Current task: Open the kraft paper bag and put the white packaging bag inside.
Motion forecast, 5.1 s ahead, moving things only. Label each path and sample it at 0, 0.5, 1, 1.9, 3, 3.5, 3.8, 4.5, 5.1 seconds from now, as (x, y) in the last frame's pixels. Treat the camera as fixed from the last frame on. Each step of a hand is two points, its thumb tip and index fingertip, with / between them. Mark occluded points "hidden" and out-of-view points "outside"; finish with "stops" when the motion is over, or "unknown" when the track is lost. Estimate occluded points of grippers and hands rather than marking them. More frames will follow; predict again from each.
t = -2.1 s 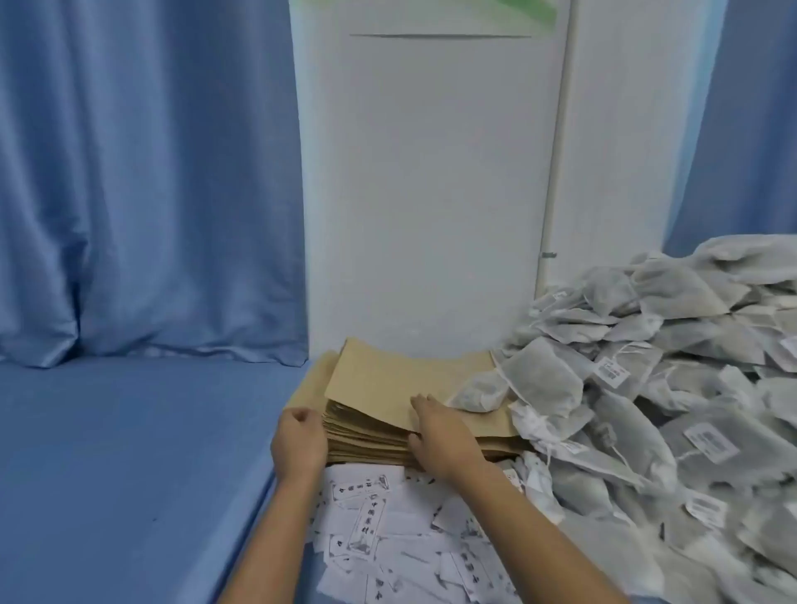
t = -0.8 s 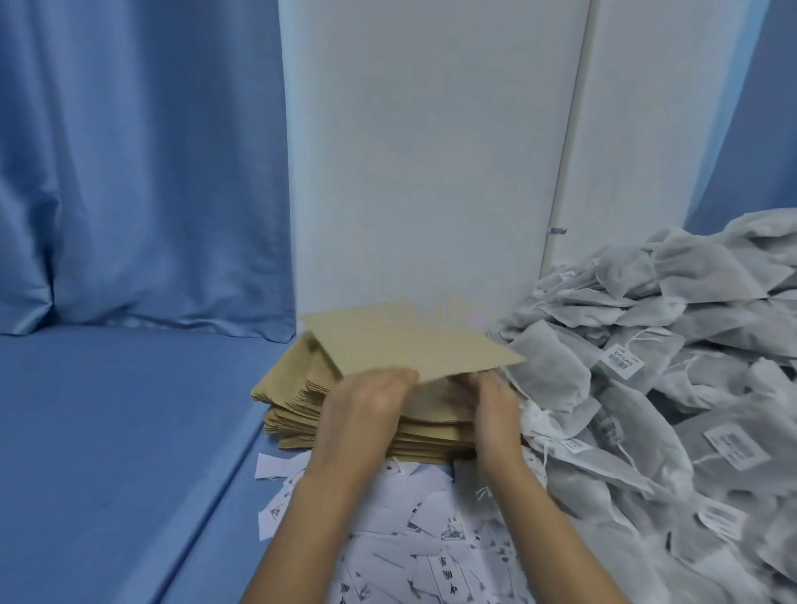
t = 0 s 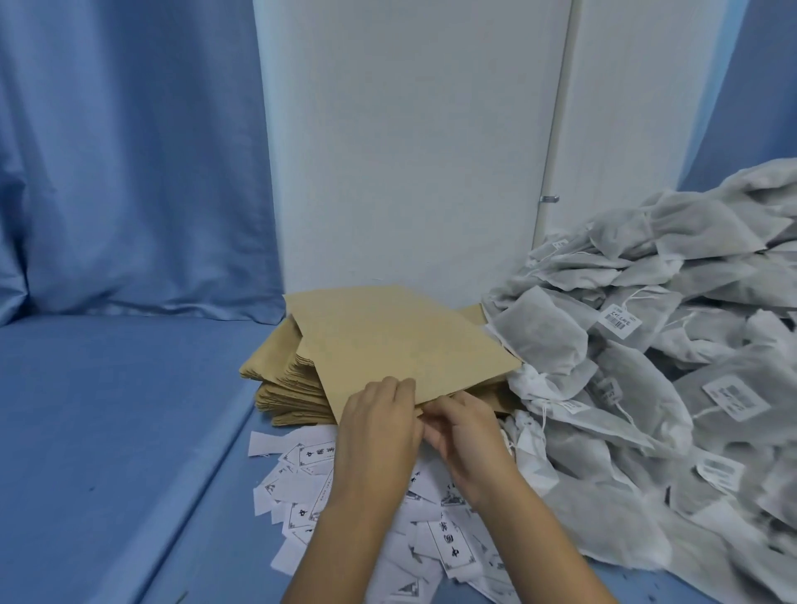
kraft paper bag: (396, 346) (400, 351) (389, 347) (416, 270) (400, 366) (411, 361) (422, 359) (417, 356) (403, 349)
white sachet: hidden hidden hidden (472, 351) (472, 351) (472, 351) (472, 351) (541, 372) (504, 375)
left hand: (410, 438)/(414, 413) (415, 446)/(423, 423) (375, 437)/(405, 395) (397, 365)/(390, 323) (362, 372)/(365, 342) (343, 352)/(338, 322) (347, 348)/(336, 318) (342, 345)/(336, 316) (322, 344)/(320, 314)
right hand: (420, 408)/(430, 396) (427, 414)/(439, 410) (430, 396)/(422, 393) (404, 389)/(377, 338) (457, 369)/(467, 337) (536, 338)/(505, 328) (542, 365)/(555, 325) (548, 367)/(577, 358) (497, 384)/(534, 333)

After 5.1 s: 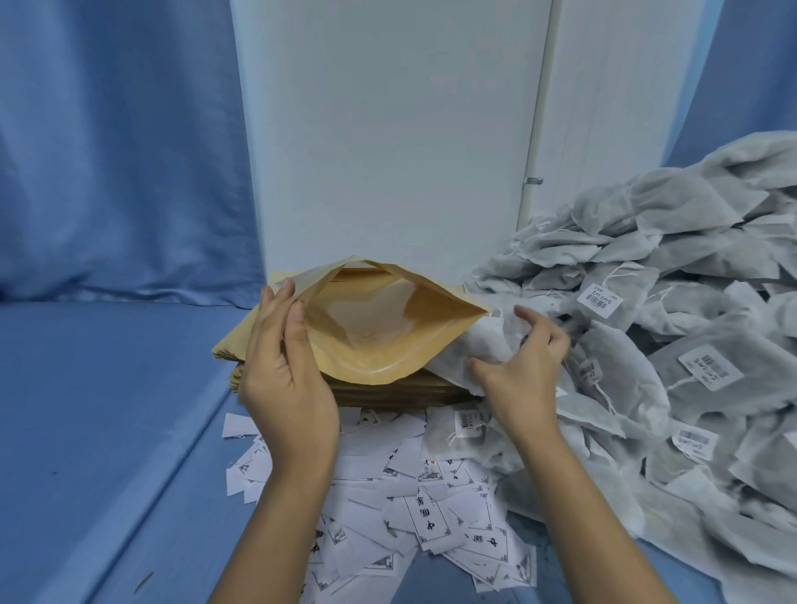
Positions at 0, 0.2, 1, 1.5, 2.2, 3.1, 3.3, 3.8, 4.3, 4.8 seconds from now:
kraft paper bag: (376, 319) (370, 314) (365, 310) (377, 316) (387, 319) (372, 315) (372, 311) (365, 293) (374, 291) (370, 302)
white sachet: (479, 345) (451, 361) (417, 347) (402, 348) hidden (354, 300) (355, 296) (355, 281) (361, 282) hidden
white sachet: (514, 299) (514, 299) (514, 299) (514, 299) (514, 299) (514, 299) (484, 328) (469, 315) (450, 333) (421, 330)
left hand: (290, 313)/(288, 283) (280, 311)/(276, 280) (367, 334)/(366, 311) (366, 323)/(367, 305) (369, 323)/(372, 307) (291, 310)/(289, 288) (286, 305)/(285, 280) (271, 293)/(289, 280) (289, 283)/(293, 269) (347, 301)/(348, 285)
right hand: (476, 359)/(513, 307) (464, 351)/(502, 303) (435, 352)/(429, 330) (425, 303)/(441, 336) (401, 328)/(397, 344) (459, 379)/(440, 371) (451, 331)/(444, 342) (468, 302)/(495, 297) (453, 324)/(458, 285) (436, 320)/(420, 304)

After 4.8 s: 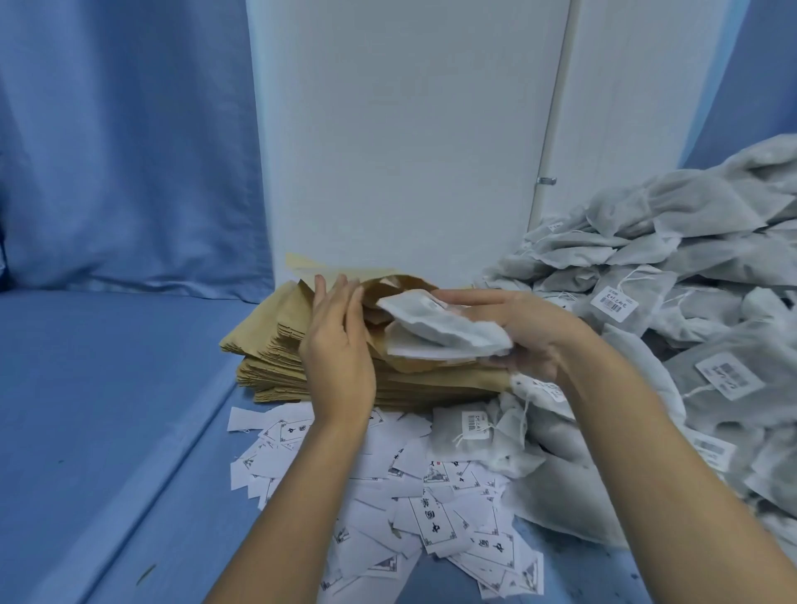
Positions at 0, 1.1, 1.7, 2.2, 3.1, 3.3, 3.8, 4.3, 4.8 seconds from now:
kraft paper bag: (380, 299) (420, 311) (454, 318) (448, 307) (434, 307) (438, 313) (431, 335) (429, 336) (415, 333)
white sachet: (442, 326) hidden (449, 310) (447, 303) hidden hidden hidden hidden hidden
white sachet: (548, 396) (548, 396) (615, 419) (555, 383) (427, 333) (422, 335) (401, 343) stops
left hand: (356, 297)/(358, 281) (389, 307)/(399, 300) (397, 290)/(411, 294) (396, 286)/(408, 290) (404, 301)/(418, 309) (407, 311)/(414, 309) (380, 329)/(383, 314) (371, 326)/(379, 311) (366, 328)/(378, 317)
right hand: (446, 319)/(430, 302) (411, 312)/(415, 337) (517, 393)/(530, 372) (536, 332)/(498, 307) (434, 298)/(452, 321) (437, 310)/(430, 327) (385, 421)/(373, 426) (407, 437)/(405, 440) (454, 351)/(446, 347)

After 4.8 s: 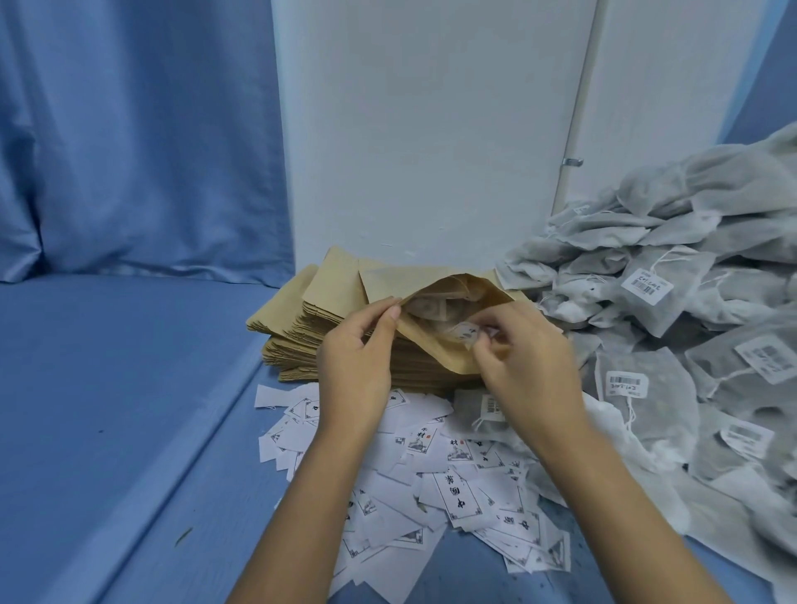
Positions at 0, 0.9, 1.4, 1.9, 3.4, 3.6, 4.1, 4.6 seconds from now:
kraft paper bag: (442, 311) (452, 305) (450, 315) (449, 308) (457, 320) (457, 319) (451, 323) (448, 322)
left hand: (393, 306)/(405, 294) (399, 305)/(407, 291) (389, 324)/(404, 309) (386, 315)/(400, 304) (407, 351)/(402, 363) (402, 350)/(396, 362) (397, 343)/(394, 355) (397, 343)/(394, 357)
right hand: (482, 330)/(473, 326) (448, 335)/(440, 357) (411, 360)/(415, 402) (442, 324)/(444, 342) (410, 347)/(401, 369) (408, 346)/(409, 368) (421, 347)/(437, 364) (418, 349)/(427, 366)

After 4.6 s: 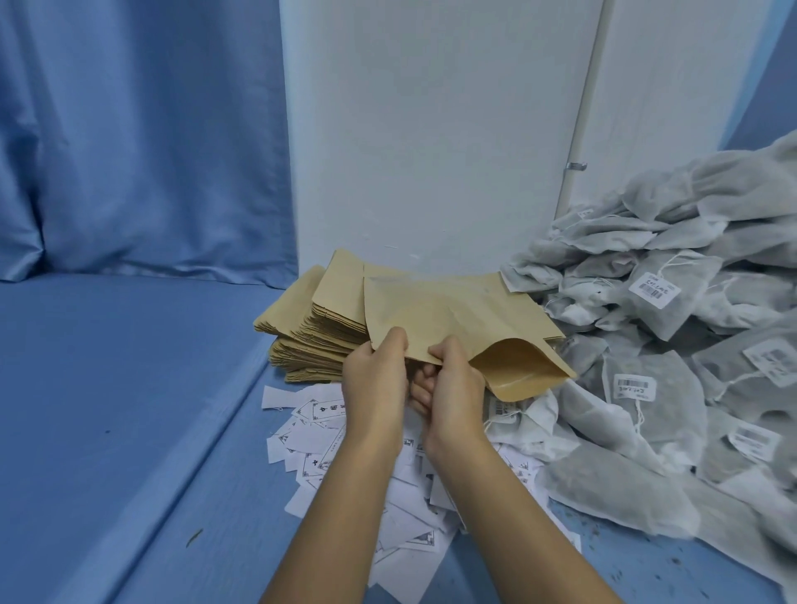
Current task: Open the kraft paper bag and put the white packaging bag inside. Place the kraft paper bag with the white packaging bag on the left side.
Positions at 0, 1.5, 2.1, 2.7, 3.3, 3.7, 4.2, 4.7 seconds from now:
kraft paper bag: (458, 324) (398, 315) (373, 301) (357, 299) (210, 255) (178, 339) (232, 297) (245, 300)
left hand: (407, 344)/(405, 359) (425, 349)/(422, 373) (416, 343)/(411, 359) (387, 343)/(386, 366) (151, 303)/(141, 275) (150, 381)/(146, 365) (219, 331)/(218, 323) (215, 341)/(222, 338)
right hand: (428, 351)/(438, 367) (434, 362)/(442, 382) (446, 367)/(457, 375) (420, 363)/(436, 370) (253, 310)/(242, 296) (205, 372)/(206, 361) (247, 331)/(245, 327) (241, 335)/(225, 342)

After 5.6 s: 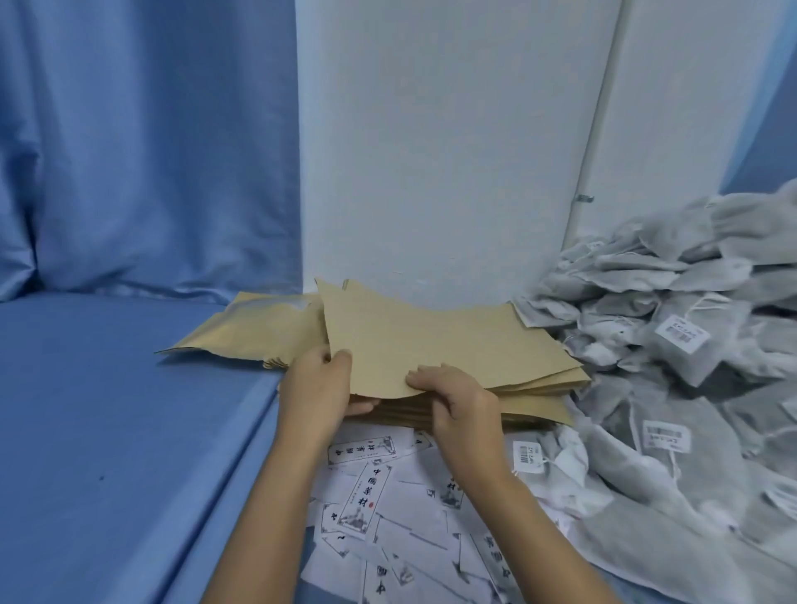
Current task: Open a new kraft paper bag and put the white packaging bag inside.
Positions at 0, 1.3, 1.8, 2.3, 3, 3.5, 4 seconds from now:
kraft paper bag: (436, 345) (435, 336) (437, 336) (432, 331) (469, 297) (432, 307) (440, 340)
left hand: (340, 352)/(359, 361) (455, 377)/(463, 370) (457, 405)/(468, 393) (452, 416)/(468, 382) (452, 374)/(461, 336) (387, 388)/(400, 363) (388, 354)/(396, 311)
right hand: (445, 401)/(413, 374) (456, 393)/(474, 396) (458, 384)/(484, 397) (457, 388)/(472, 394) (458, 373)/(451, 311) (533, 387)/(493, 313) (536, 387)/(501, 339)

